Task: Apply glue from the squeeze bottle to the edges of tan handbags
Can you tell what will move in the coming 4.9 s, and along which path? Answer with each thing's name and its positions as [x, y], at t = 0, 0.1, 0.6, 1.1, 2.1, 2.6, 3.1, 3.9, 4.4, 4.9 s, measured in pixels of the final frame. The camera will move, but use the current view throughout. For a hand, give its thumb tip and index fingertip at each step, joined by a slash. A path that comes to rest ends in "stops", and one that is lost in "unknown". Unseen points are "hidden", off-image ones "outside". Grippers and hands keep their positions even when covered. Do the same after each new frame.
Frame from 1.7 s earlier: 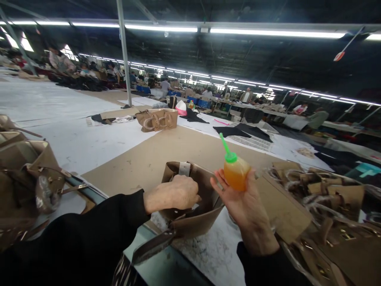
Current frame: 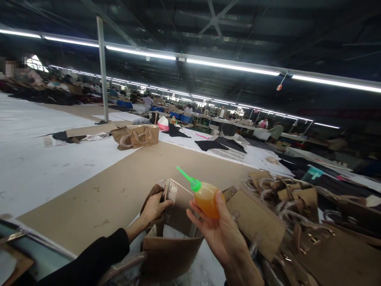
glue squeeze bottle with green nozzle: [207, 199] [209, 200] [232, 228] [274, 245] [264, 238] [263, 242] [264, 245] [263, 279] outside outside
tan handbag with wrapped handles: [171, 232] [171, 233] [164, 238] [166, 250] [175, 252] [175, 251] [179, 253] [178, 250] [177, 251] [177, 238]
left hand: [171, 200]/[168, 199] [170, 201]/[169, 201] [169, 196]/[169, 199] [181, 211]/[183, 210] [188, 214]/[189, 213] [189, 214]/[191, 214] [191, 216]/[190, 216] [191, 216]/[191, 218] [192, 218]/[193, 220] [187, 210]/[188, 215]
right hand: [218, 192]/[206, 192] [220, 193]/[207, 193] [245, 221]/[226, 219] [272, 250]/[278, 224] [264, 245]/[268, 223] [264, 246]/[267, 227] [266, 251]/[268, 229] outside/[261, 260] outside/[258, 282] outside/[258, 270]

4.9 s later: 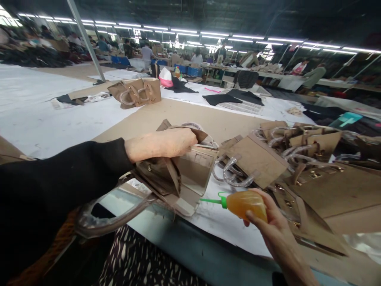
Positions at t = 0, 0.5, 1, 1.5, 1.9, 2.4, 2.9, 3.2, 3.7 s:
glue squeeze bottle with green nozzle: [245, 205] [219, 181] [211, 176] [211, 185] [209, 189] [208, 195] [203, 205] [200, 212] [204, 218]
tan handbag with wrapped handles: [176, 169] [166, 171] [159, 172] [158, 174] [158, 176] [157, 177] stops
right hand: [246, 208]/[249, 191] [216, 181]/[225, 171] [207, 177]/[215, 168] [208, 185]/[216, 175] [207, 189]/[214, 179] [206, 195]/[213, 186] [202, 207]/[209, 194] [199, 216]/[205, 201] [204, 216]/[207, 206]

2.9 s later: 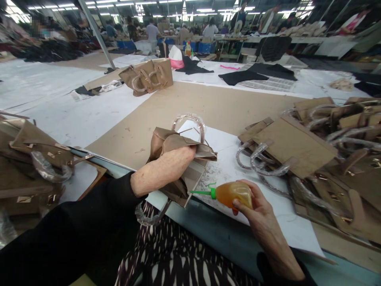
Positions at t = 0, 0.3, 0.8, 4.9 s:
glue squeeze bottle with green nozzle: [233, 195] [231, 202] [234, 208] [370, 205]
tan handbag with wrapped handles: [179, 165] [177, 165] [178, 166] [191, 174]
left hand: [183, 158]/[196, 148] [182, 158]/[196, 148] [182, 155]/[192, 146] [222, 172]/[211, 164]
right hand: [232, 197]/[238, 183] [231, 206]/[235, 190] [235, 206]/[235, 196] outside/[358, 192]

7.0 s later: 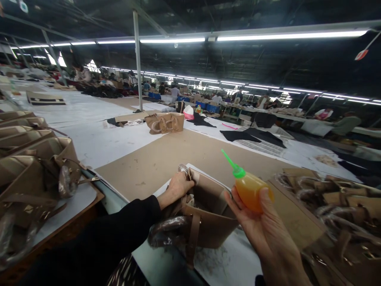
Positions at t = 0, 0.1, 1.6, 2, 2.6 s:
glue squeeze bottle with green nozzle: [252, 191] [253, 192] [288, 231] [285, 225] [279, 212]
tan handbag with wrapped handles: [201, 211] [201, 212] hidden [190, 210] [190, 212]
right hand: [262, 185]/[253, 182] [261, 184]/[253, 183] [285, 231]/[298, 217] unknown

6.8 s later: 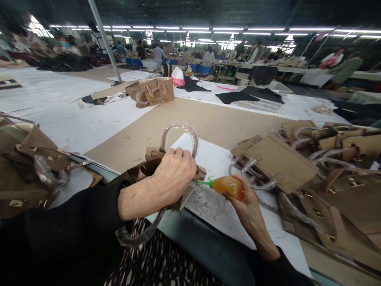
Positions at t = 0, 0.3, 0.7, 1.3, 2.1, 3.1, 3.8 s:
glue squeeze bottle with green nozzle: hidden [227, 188] [226, 192] [225, 199] [225, 219] [228, 220] [224, 217]
tan handbag with wrapped handles: [168, 179] [168, 181] [167, 184] stops
left hand: [182, 169]/[184, 167] [180, 174]/[182, 171] [177, 178]/[180, 175] [177, 179]/[179, 177] [177, 180]/[179, 178] [178, 179]/[179, 178] [178, 178]/[181, 176]

